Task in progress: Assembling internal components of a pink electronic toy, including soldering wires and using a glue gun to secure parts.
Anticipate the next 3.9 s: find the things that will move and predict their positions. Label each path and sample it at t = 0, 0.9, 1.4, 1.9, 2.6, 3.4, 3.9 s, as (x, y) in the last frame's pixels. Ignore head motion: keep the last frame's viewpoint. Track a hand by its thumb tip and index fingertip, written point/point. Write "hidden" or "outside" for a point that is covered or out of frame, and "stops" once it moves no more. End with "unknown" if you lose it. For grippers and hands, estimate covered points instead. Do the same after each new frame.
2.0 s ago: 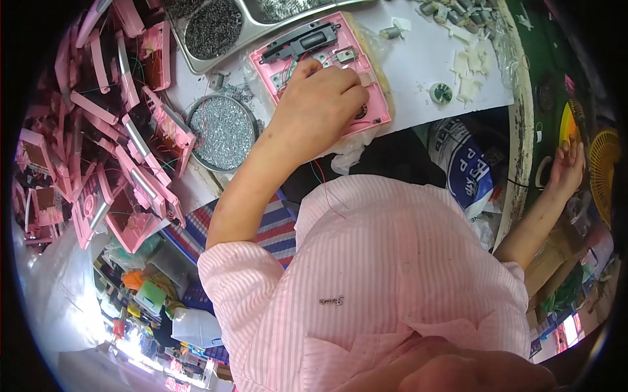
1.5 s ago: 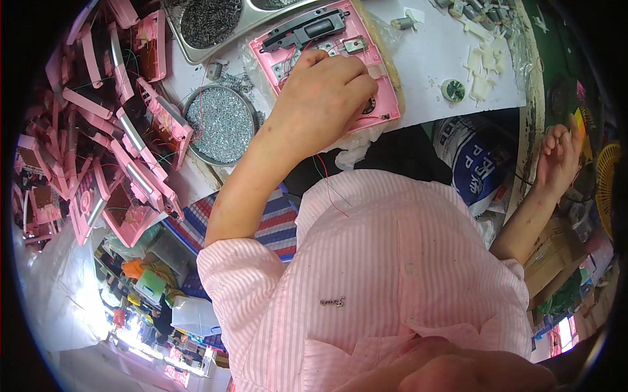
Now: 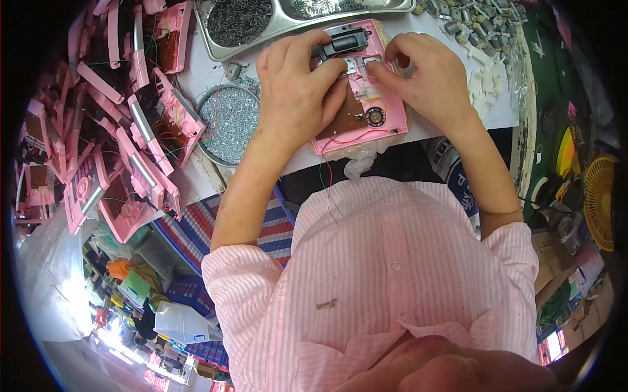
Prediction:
left hand: (339, 82)/(341, 70) (348, 83)/(357, 73) (356, 84)/(359, 67) (342, 79)/(344, 68) (330, 85)/(333, 79) (365, 103)/(369, 69) (360, 100)/(368, 72)
right hand: (378, 63)/(391, 57) (392, 90)/(383, 80) (374, 79)/(379, 69) (383, 77)/(382, 63) (382, 62)/(392, 58) (385, 64)/(395, 57) (377, 63)/(388, 50)

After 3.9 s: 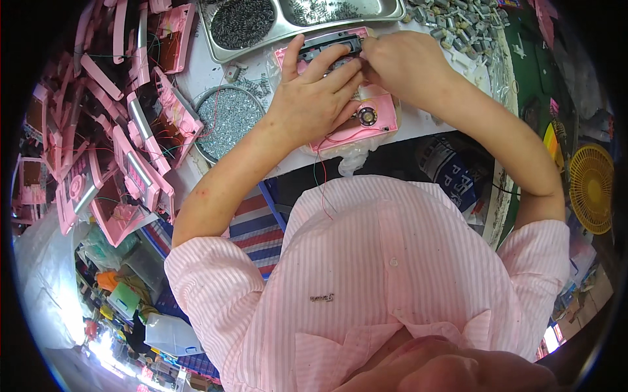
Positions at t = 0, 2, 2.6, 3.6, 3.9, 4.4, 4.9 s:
pink toy housing with circuit board: (348, 90) (283, 60) (283, 60) (283, 60) (283, 60) hidden hidden
pink plastic back cover: hidden hidden (355, 87) (349, 82) (342, 85) (335, 89) (337, 84)
left hand: (353, 103)/(362, 76) (325, 129)/(338, 80) (302, 76)/outside (329, 102)/(291, 61) (322, 106)/(289, 69) (308, 127)/(296, 103) (237, 120)/(235, 127)

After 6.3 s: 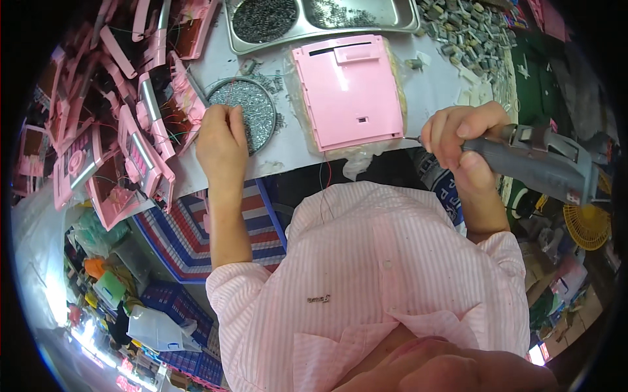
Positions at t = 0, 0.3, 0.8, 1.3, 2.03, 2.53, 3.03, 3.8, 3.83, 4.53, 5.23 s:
gray electric screwdriver: (525, 167) (494, 166) (542, 177) (535, 163) (490, 76) (542, 125) (546, 129) (467, 9) (465, 10) (424, 25) outside
left hand: (241, 109)/(233, 116) (249, 111)/(240, 113) (387, 149)/(383, 142) (392, 145)/(384, 139) (376, 129)/(374, 118) (388, 135)/(381, 125) (385, 140)/(385, 128) (355, 98)/(342, 105) (355, 98)/(343, 104) (333, 97)/(331, 89) (279, 109)/(271, 104)
right hand: (468, 163)/(463, 127) (431, 161)/(436, 137) (514, 200)/(506, 148) (490, 177)/(490, 131) (414, 74)/(423, 59) (516, 164)/(496, 103) (527, 167)/(508, 109) (407, 9)/outside (402, 10)/(403, 2) (393, 61)/(360, 23) (308, 14)/outside

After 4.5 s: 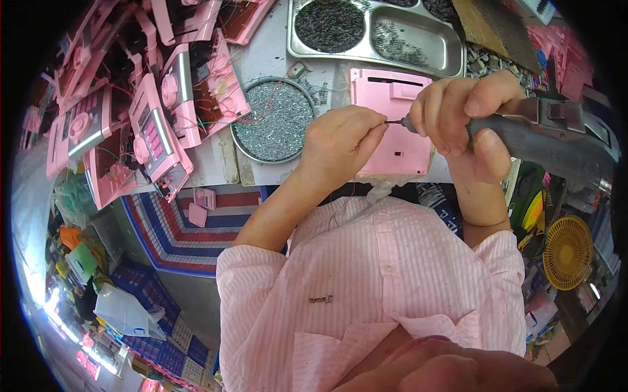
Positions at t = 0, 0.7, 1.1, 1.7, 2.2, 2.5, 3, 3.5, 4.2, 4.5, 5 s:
pink plastic back cover: (394, 122) (394, 122) (394, 122) (394, 122) (394, 122) (394, 122) (394, 122) (394, 122) (394, 122) (395, 132) (225, 253)
gray electric screwdriver: (520, 137) (486, 71) (442, 40) (472, 126) (446, 95) (436, 100) (490, 156) (473, 197) (435, 206) (571, 209) (542, 162)
left hand: (379, 126)/(381, 119) (320, 122)/(314, 116) (296, 119)/(288, 122) (362, 130)/(356, 122) (300, 129)/(294, 124) (297, 116)/(289, 121) (324, 125)/(320, 119) (356, 159)/(354, 149) (374, 103)/(378, 83) (421, 107)/(423, 82) (212, 243)/(196, 233)
right hand: (490, 151)/(475, 107) (426, 68)/(413, 42) (373, 45)/(378, 40) (422, 138)/(404, 97) (359, 108)/(371, 91) (343, 111)/(358, 96) (427, 157)/(410, 111) (410, 206)/(403, 163) (356, 194)/(363, 188) (587, 232)/(593, 189) (550, 171)/(538, 130)

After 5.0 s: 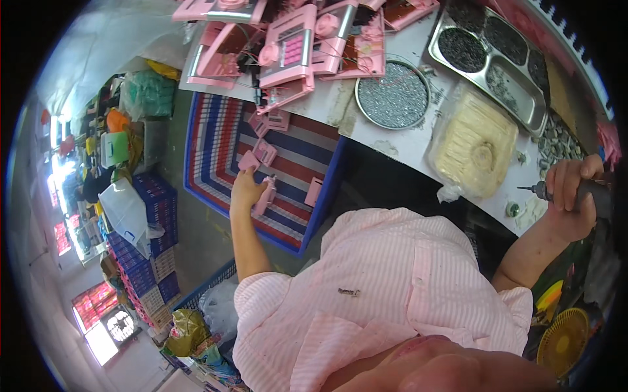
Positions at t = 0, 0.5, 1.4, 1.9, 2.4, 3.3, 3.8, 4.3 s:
pink toy housing with circuit board: (265, 196) hidden hidden (282, 152) stops
gray electric screwdriver: (584, 193) (589, 146) hidden hidden hidden hidden hidden hidden
pink toy housing with circuit board: hidden hidden (483, 158) (472, 142) stops
left hand: (262, 180)/(253, 164) outside (437, 181)/(450, 182) (436, 170)/(440, 161) (451, 176)/(457, 165) (458, 206)/(473, 201) (448, 190)/(462, 185) (422, 182)/(421, 178)
right hand: (588, 200)/(584, 169) (568, 150)/(576, 108) (522, 165)/(496, 148) (497, 156)/(503, 155) (511, 136)/(516, 142) (479, 215)/(488, 193) (466, 201)/(470, 178) (441, 176)/(447, 170)

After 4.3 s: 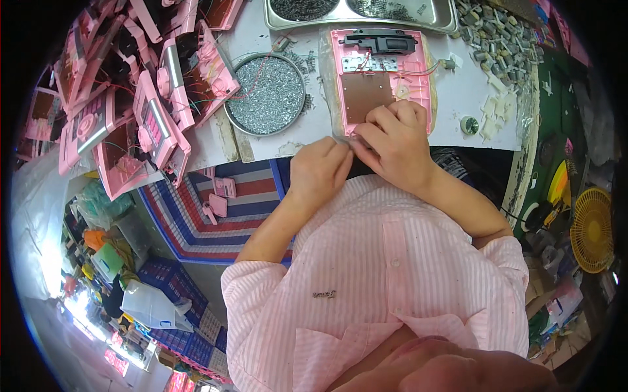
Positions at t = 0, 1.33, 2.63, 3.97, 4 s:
left hand: (349, 157)/(346, 153) (349, 142)/(352, 130) (366, 89)/(369, 82) (410, 121)/(415, 129) (411, 123)/(416, 132)

